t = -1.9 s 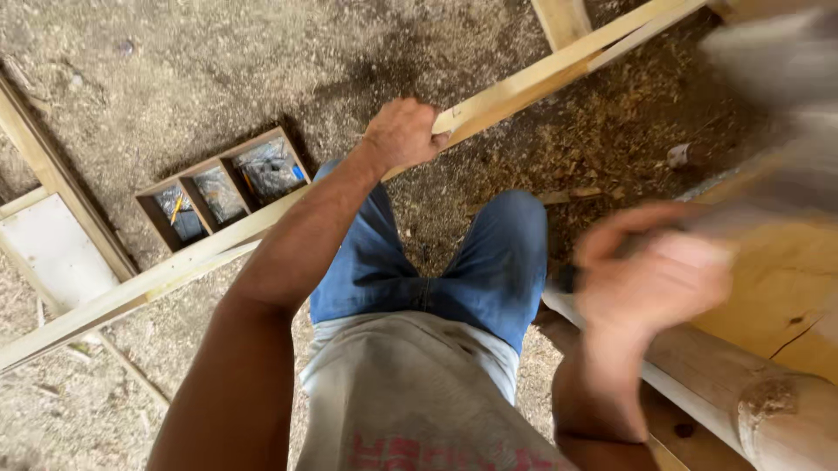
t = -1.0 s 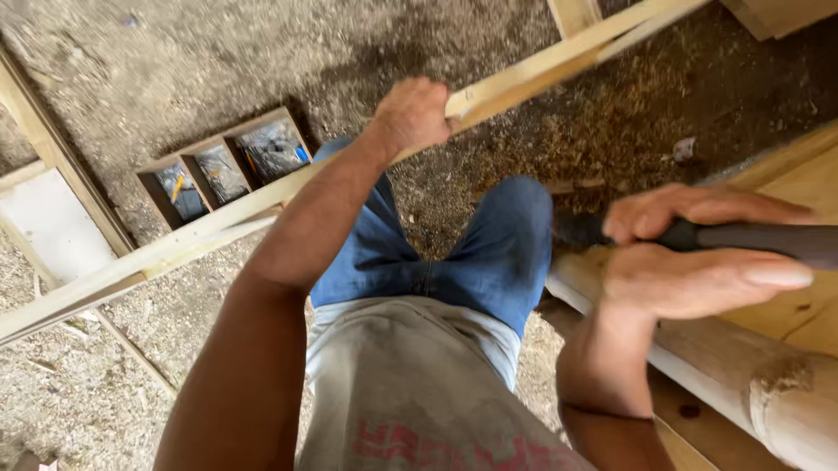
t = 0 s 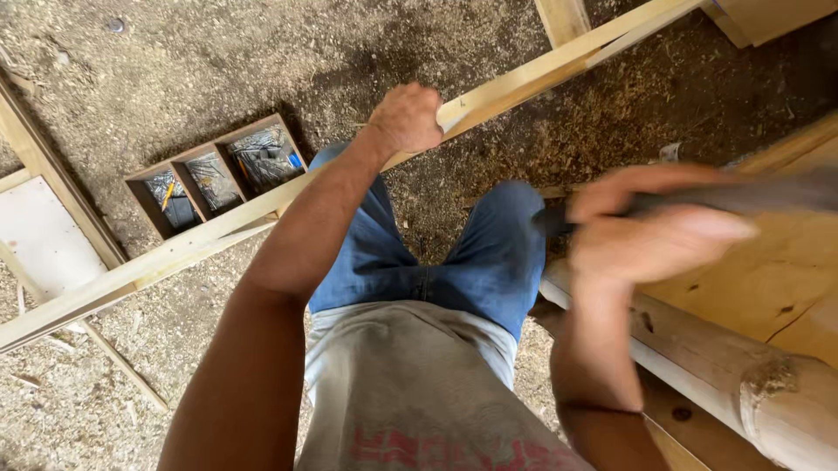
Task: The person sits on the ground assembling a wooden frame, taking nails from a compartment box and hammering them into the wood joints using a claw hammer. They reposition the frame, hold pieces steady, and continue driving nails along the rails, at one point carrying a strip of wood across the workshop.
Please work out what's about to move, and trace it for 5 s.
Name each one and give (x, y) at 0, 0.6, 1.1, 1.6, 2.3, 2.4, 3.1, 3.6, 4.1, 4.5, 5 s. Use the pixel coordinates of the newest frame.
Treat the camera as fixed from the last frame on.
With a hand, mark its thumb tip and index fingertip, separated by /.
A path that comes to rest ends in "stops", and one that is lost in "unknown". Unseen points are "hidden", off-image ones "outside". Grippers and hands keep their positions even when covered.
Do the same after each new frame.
claw hammer with black grip: (746, 198) (497, 143) (489, 143) (502, 175) (514, 148) (506, 151) (503, 145) (494, 149) (493, 150) (676, 166) (488, 142)
small steel nail: hidden hidden hidden hidden (464, 163) (462, 163) (448, 99) (443, 104) (445, 108) stops
left hand: (430, 133)/(425, 115) (430, 134)/(425, 122) (430, 132)/(426, 120) (455, 159)/(463, 134) (451, 179)/(454, 162) (451, 170)/(452, 157) (432, 96)/(442, 93) (436, 98)/(438, 104) (438, 102)/(448, 102) (448, 132)/(435, 98) (441, 126)/(437, 107)
right hand: (677, 186)/(622, 184) (495, 141)/(503, 159) (485, 152)/(498, 168) (464, 196)/(466, 181) (480, 151)/(486, 161) (475, 152)/(482, 163) (506, 148)/(498, 168) (501, 153)/(498, 183) (507, 155)/(507, 172) (639, 190)/(608, 184) (492, 150)/(501, 169)

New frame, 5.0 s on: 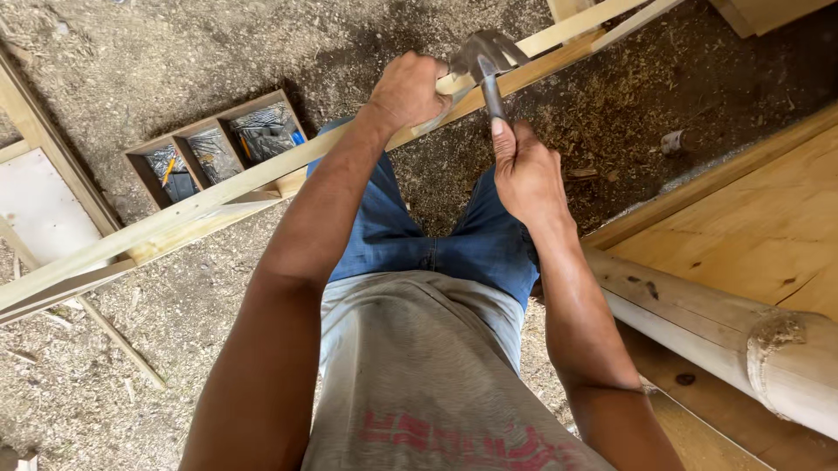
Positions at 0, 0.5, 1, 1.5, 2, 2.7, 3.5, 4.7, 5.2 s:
claw hammer with black grip: (496, 111) (598, 94) (673, 117) (732, 184) (733, 203) (504, 118) (771, 196) (503, 117) (529, 74)
left hand: (447, 102)/(442, 83) (452, 107)/(446, 90) (452, 103)/(445, 87) (446, 103)/(436, 87) (430, 111)/(433, 95) (435, 109)/(442, 92) (433, 108)/(439, 92) (442, 119)/(435, 97) (497, 14)/(492, 18)
right hand: (501, 118)/(508, 141) (555, 109)/(559, 115) (570, 131)/(585, 126) (623, 161)/(583, 151) (673, 210)/(643, 173) (499, 131)/(503, 153) (681, 200)/(645, 154) (476, 135)/(489, 145) (484, 100)/(490, 79)

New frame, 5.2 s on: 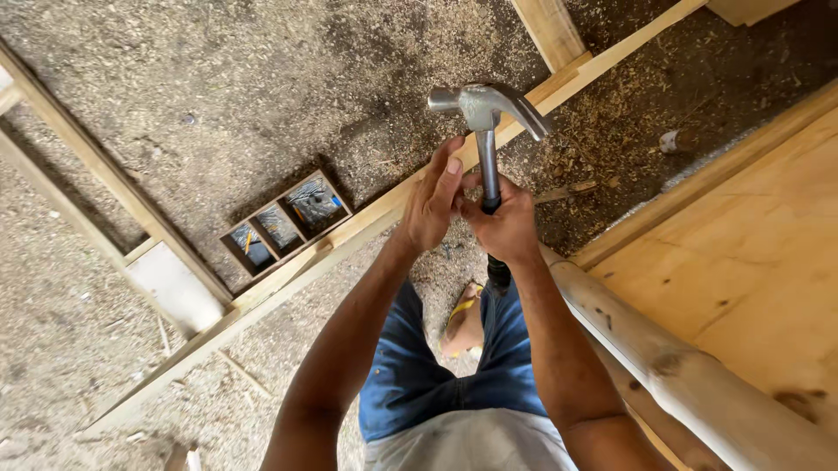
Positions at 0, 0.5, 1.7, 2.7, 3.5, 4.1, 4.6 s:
claw hammer with black grip: (490, 177) (508, 158) outside outside outside outside outside
left hand: (453, 162)/(457, 139) (463, 143)/(492, 133) outside outside outside outside outside
right hand: (460, 199)/(462, 185) (462, 197)/(476, 193) outside outside outside outside outside

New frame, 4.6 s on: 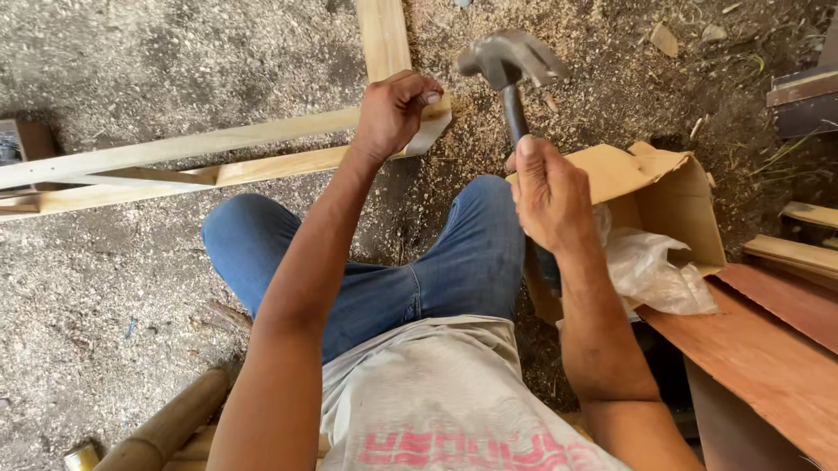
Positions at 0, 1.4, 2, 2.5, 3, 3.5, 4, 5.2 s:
claw hammer with black grip: (521, 137) (496, 131) (501, 152) (496, 175) (486, 167) (493, 176) (463, 211) (475, 180)
left hand: (432, 88)/(434, 91) (436, 99)/(435, 100) (434, 131)/(403, 112) (434, 129)/(424, 100) (438, 125)/(410, 110) (440, 123)/(412, 111) (439, 123)/(415, 109) (423, 124)/(410, 115)
right hand: (524, 142)/(512, 167) (488, 135)/(501, 162) (498, 159)/(502, 187) (499, 157)/(484, 195) (488, 154)/(478, 191) (495, 159)/(481, 193) (478, 183)/(456, 202) (484, 154)/(465, 188)

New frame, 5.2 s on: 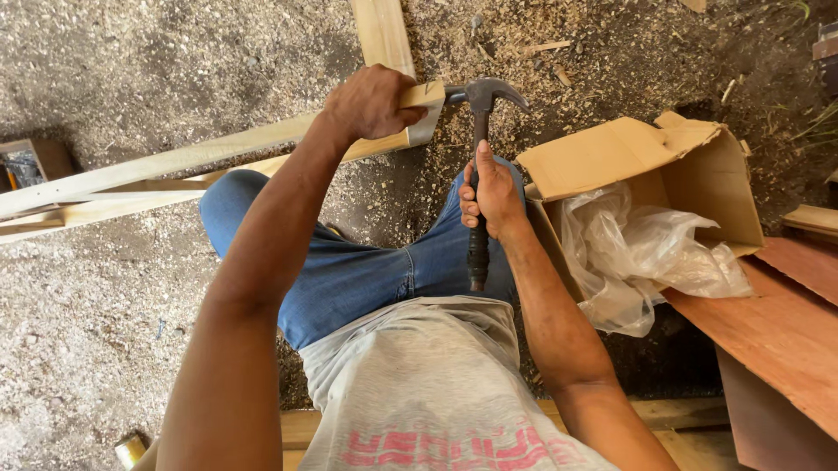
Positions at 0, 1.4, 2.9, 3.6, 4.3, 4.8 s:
claw hammer with black grip: (479, 170) (487, 111) (476, 118) (684, 73) (484, 116) (483, 116)
left hand: (422, 113)/(409, 104) (426, 111)/(410, 105) (436, 96)/(416, 96) (429, 96)/(414, 95) (433, 90)/(416, 89) (434, 92)/(410, 90)
right hand: (487, 142)/(470, 179) (467, 113)/(472, 131) (497, 134)/(505, 154) (565, 114)/(567, 112) (490, 119)/(497, 139) (484, 127)/(491, 145)

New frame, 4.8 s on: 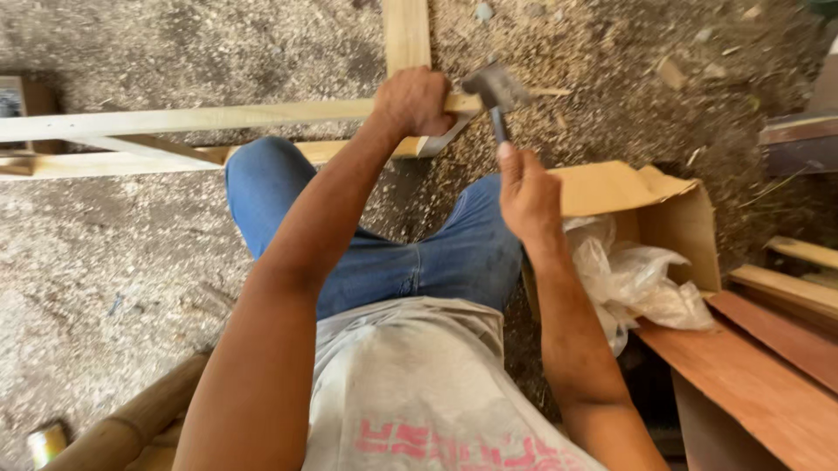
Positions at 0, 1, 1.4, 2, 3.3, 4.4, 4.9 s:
claw hammer with black grip: (504, 141) (488, 174) (494, 159) (510, 144) (539, 119) (513, 171) (500, 165)
small steel nail: hidden hidden (453, 166) (446, 90) stops
left hand: (456, 115)/(433, 108) (465, 171)/(464, 147) (452, 170)/(454, 167) (438, 87)/(440, 85) (439, 93)/(441, 96) (443, 117)/(401, 106) (441, 118)/(399, 108)
right hand: (506, 150)/(506, 169) (461, 183)/(464, 190) (469, 166)/(477, 178) (519, 143)/(502, 174) (548, 138)/(535, 167) (481, 190)/(507, 174) (471, 180)/(495, 166)

